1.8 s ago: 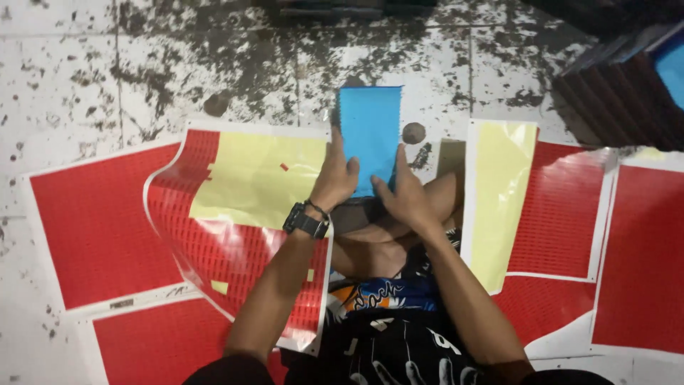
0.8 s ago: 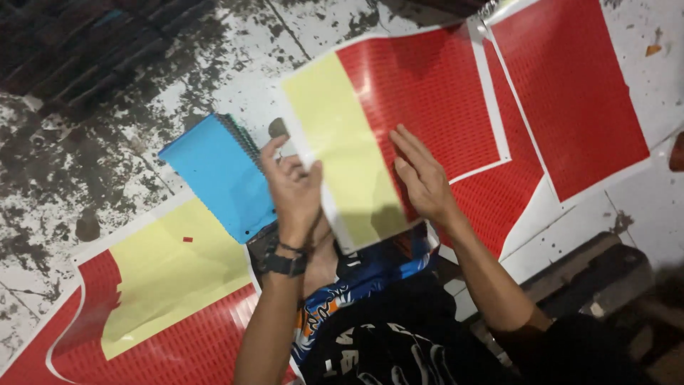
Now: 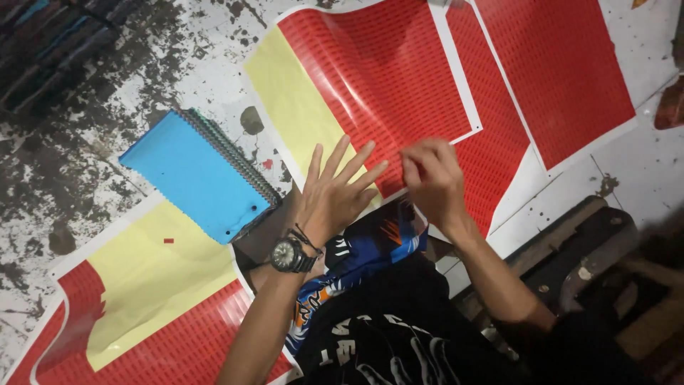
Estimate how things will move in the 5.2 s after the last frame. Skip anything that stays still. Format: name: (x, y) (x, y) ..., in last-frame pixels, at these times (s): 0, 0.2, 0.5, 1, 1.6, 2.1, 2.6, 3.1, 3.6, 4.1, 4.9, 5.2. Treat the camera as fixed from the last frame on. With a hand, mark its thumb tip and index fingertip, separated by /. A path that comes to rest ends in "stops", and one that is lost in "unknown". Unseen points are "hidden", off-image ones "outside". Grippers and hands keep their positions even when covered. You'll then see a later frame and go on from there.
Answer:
red sticker sheet with yellow backing strip: (363, 98) (361, 99) (365, 104) (367, 102) (370, 105) (372, 102) (373, 104) (377, 102) (373, 102) stops
left hand: (374, 188)/(387, 161) (390, 181)/(397, 155) (394, 183)/(396, 157) (395, 191)/(401, 180) (400, 186)/(394, 181) (387, 194)/(388, 160) (387, 189)/(368, 154) (379, 198)/(346, 150) (381, 192)/(363, 154) (377, 192)/(366, 154) (375, 189)/(363, 154) (370, 188)/(359, 151)
right hand: (404, 156)/(402, 149) (404, 192)/(408, 179) (396, 191)/(404, 176) (398, 197)/(409, 185) (396, 193)/(409, 174) (392, 190)/(399, 188) (386, 188)/(400, 174) (387, 200)/(392, 185) (382, 182)/(394, 173) (383, 187)/(391, 182) (383, 178)/(393, 174) (381, 177)/(391, 175)

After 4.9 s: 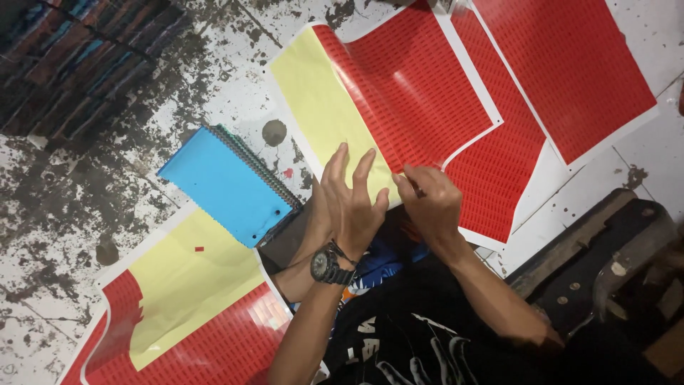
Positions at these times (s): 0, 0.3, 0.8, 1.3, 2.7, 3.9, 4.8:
stack of blue fabric swatches: (228, 186) (228, 186) (228, 186) (228, 186) (228, 186) (245, 185) (244, 180)
small red sticker: hidden hidden hidden (365, 202) (296, 207) hidden hidden
left hand: (388, 186)/(374, 150) (383, 186)/(370, 148) (384, 187)/(366, 147) (374, 174)/(353, 153) (268, 166)/(292, 160) (163, 205)/(152, 201) (164, 209)/(147, 188)
right hand: (396, 175)/(406, 170) (394, 174)/(403, 172) (393, 174)/(398, 174) (359, 214)/(375, 176) (320, 176)/(324, 159) (160, 182)/(165, 181) (167, 163)/(162, 163)

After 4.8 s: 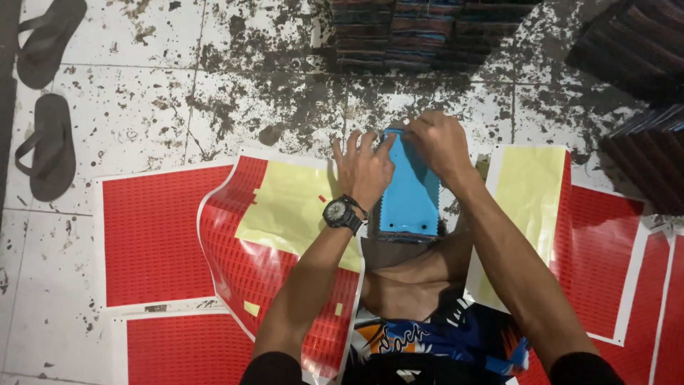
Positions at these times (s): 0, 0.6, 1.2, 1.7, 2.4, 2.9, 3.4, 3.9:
small red sticker: hidden (379, 140) (390, 146) (396, 138) (394, 138) hidden hidden hidden
left hand: (383, 156)/(392, 135) (368, 151)/(375, 131) (377, 153)/(387, 127) (385, 150)/(388, 139) (377, 150)/(382, 136) (378, 147)/(385, 122) (379, 146)/(387, 126) (378, 144)/(385, 130)
right hand: (411, 133)/(410, 130) (413, 143)/(413, 145) (401, 150)/(400, 150) (404, 144)/(405, 146) (411, 134)/(410, 138) (404, 153)/(403, 150) (402, 151)/(399, 151) (407, 140)/(405, 141)

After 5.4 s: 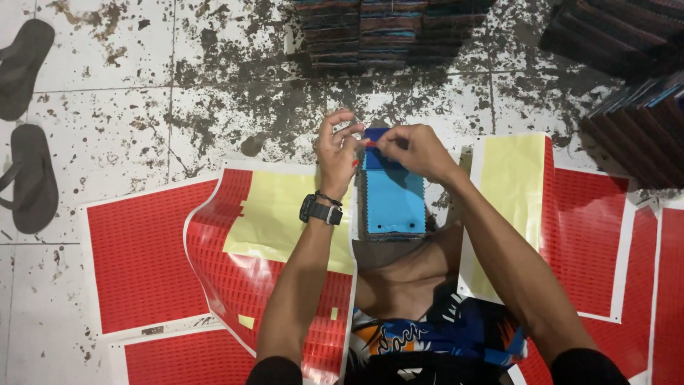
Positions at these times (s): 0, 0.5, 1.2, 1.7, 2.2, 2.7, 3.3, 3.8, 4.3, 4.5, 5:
small red sticker: (355, 163) hidden hidden hidden (373, 157) (377, 132) hidden hidden hidden hidden hidden
small red sticker: hidden hidden hidden hidden hidden hidden hidden hidden (372, 156) (377, 137) hidden
left hand: (350, 140)/(351, 113) (352, 139)/(358, 113) (368, 152)/(372, 136) (358, 131)/(359, 119) (381, 119)/(381, 105) (371, 146)/(370, 141) (373, 149)/(373, 134) (356, 125)/(358, 116) (355, 114)/(363, 106) (356, 124)/(356, 118) (372, 151)/(372, 139)
right hand: (383, 150)/(381, 149) (385, 141)/(383, 140) (381, 137)/(383, 137) (392, 131)/(398, 138) (383, 159)/(379, 156) (388, 136)/(384, 137) (392, 134)/(391, 120) (390, 138)/(399, 144) (383, 159)/(379, 156) (387, 138)/(383, 139) (386, 139)/(382, 140)

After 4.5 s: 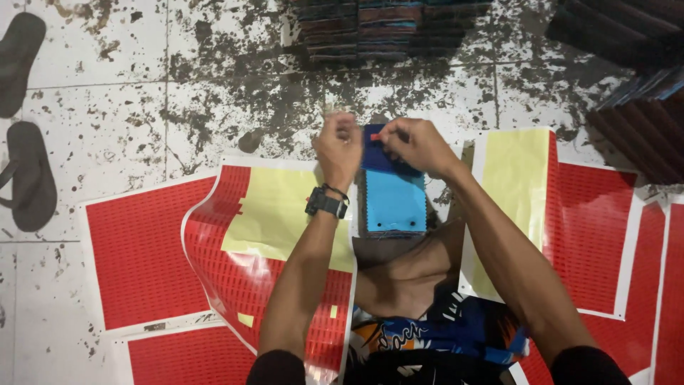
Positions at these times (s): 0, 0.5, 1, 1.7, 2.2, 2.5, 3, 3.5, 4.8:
red sticker sheet with yellow backing strip: (550, 219) (550, 219) (550, 219) (550, 219) (550, 219) (550, 219) (550, 219) (550, 219) (574, 228)
left hand: (354, 125)/(354, 119) (370, 151)/(371, 139) (371, 150)/(373, 133) (361, 156)/(372, 154) (362, 142)/(374, 148) (372, 152)/(378, 149) (371, 157)/(379, 150) (531, 257)/(547, 253) (535, 286)/(558, 263)
right hand: (385, 138)/(382, 140) (385, 139)/(381, 140) (393, 130)/(390, 124) (400, 178)/(387, 158) (399, 159)/(389, 146) (403, 216)/(394, 211) (390, 256)/(390, 240) (554, 274)/(566, 264) (545, 279)/(551, 277)

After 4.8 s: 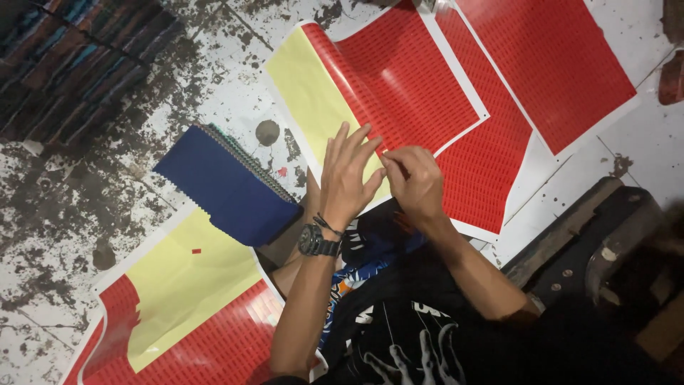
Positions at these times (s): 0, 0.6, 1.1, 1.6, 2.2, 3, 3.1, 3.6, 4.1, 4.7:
small red sticker: hidden hidden hidden (352, 147) (347, 130) (345, 134) (346, 135) (348, 134) (356, 140) hidden
small red sticker: hidden hidden hidden hidden (331, 127) (332, 131) (334, 131) (313, 125) (313, 124) (313, 111)
small red sticker: hidden hidden hidden hidden (378, 154) (371, 161) (374, 160) (374, 157) (368, 164) hidden
left hand: (384, 171)/(381, 140) (376, 168)/(371, 151) (371, 173)/(343, 134) (377, 171)/(340, 136) (376, 160)/(327, 125) (368, 163)/(330, 129) (369, 163)/(331, 129) (366, 165)/(313, 127) (369, 166)/(319, 130) (371, 160)/(341, 117)
right hand: (383, 160)/(385, 155) (374, 160)/(387, 148) (378, 163)/(383, 155) (374, 153)/(384, 146) (385, 180)/(381, 157) (372, 183)/(374, 151) (368, 177)/(375, 154) (378, 182)/(371, 158) (376, 182)/(370, 163) (371, 145)/(382, 136)

